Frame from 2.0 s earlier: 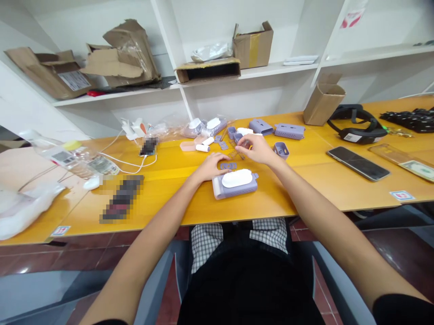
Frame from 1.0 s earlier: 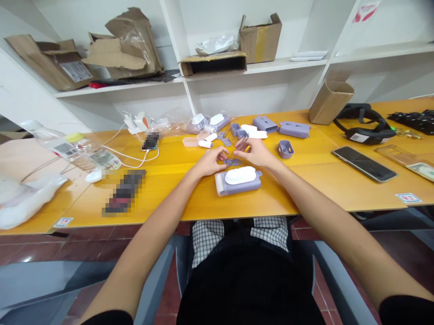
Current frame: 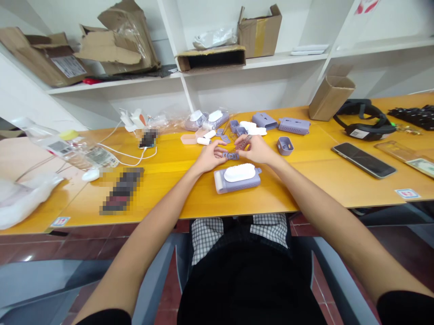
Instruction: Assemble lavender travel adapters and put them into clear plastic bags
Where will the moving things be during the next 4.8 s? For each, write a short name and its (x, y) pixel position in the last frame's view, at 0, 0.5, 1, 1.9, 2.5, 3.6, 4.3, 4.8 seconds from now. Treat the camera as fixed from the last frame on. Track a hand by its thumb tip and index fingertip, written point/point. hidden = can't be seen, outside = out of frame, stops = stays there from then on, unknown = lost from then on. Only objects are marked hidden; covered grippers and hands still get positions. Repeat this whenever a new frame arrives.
metal coil spring: (241, 143) (242, 143) (242, 144) (242, 144) (242, 144) (243, 144) (245, 144) (246, 151)

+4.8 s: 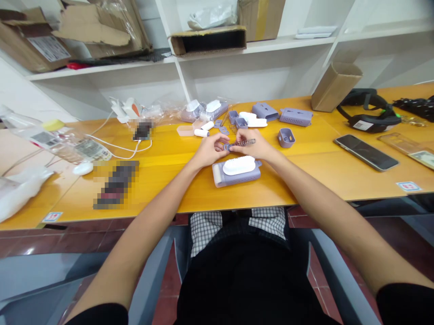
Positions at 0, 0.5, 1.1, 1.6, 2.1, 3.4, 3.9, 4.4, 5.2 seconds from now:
right hand: (231, 149)/(240, 144) (229, 148)/(233, 141) (229, 150)/(231, 146) (228, 149)/(232, 145) (227, 150)/(230, 144) (227, 146)/(230, 143) (227, 146)/(232, 144) (227, 145)/(231, 145) (228, 147)/(228, 146)

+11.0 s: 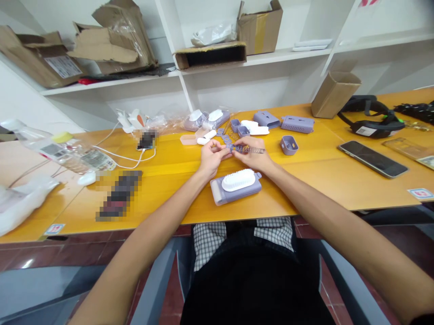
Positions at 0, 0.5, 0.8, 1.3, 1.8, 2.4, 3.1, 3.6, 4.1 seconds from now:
small lavender plastic plate: (229, 144) (229, 144) (231, 150) (231, 151) (231, 152) (231, 154) (232, 155) (231, 155) (230, 151)
metal coil spring: (250, 150) (254, 150) (248, 154) (244, 156) (246, 156) (249, 155) (246, 158) (249, 154) (252, 152)
right hand: (233, 152)/(233, 149) (235, 152)/(232, 148) (236, 156)/(230, 151) (235, 156)/(230, 152) (235, 156)/(228, 152) (235, 159)/(230, 154) (240, 161)/(233, 161) (237, 158)/(233, 155) (233, 155)/(234, 152)

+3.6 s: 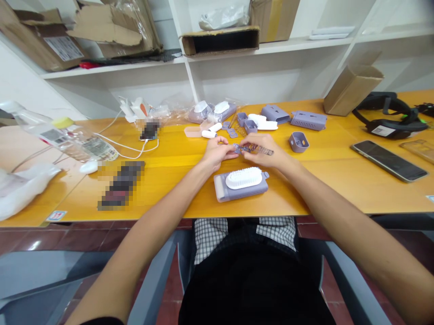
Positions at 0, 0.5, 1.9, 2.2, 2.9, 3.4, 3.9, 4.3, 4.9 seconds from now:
left hand: (237, 150)/(227, 143) (238, 145)/(225, 142) (239, 147)/(229, 145) (241, 147)/(229, 145) (243, 145)/(230, 144) stops
right hand: (244, 153)/(239, 150) (240, 150)/(240, 146) (242, 150)/(238, 146) (242, 149)/(240, 145) (247, 152)/(246, 147) stops

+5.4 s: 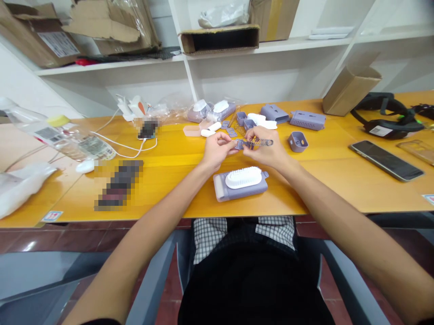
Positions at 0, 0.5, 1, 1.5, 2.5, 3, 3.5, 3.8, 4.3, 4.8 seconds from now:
small lavender plastic plate: (239, 144) (239, 145) (240, 144) (239, 144) (239, 153) (240, 149) (238, 143) stops
left hand: (242, 141)/(229, 142) (241, 142)/(230, 142) (242, 141)/(229, 141) (241, 145)/(231, 139) (240, 145)/(242, 142) (238, 148)/(240, 136) (239, 144)/(238, 133) stops
right hand: (246, 147)/(248, 144) (247, 149)/(248, 146) (247, 149)/(248, 146) (244, 149)/(248, 147) (248, 155)/(247, 154) (245, 153)/(246, 151) (242, 149)/(245, 145) stops

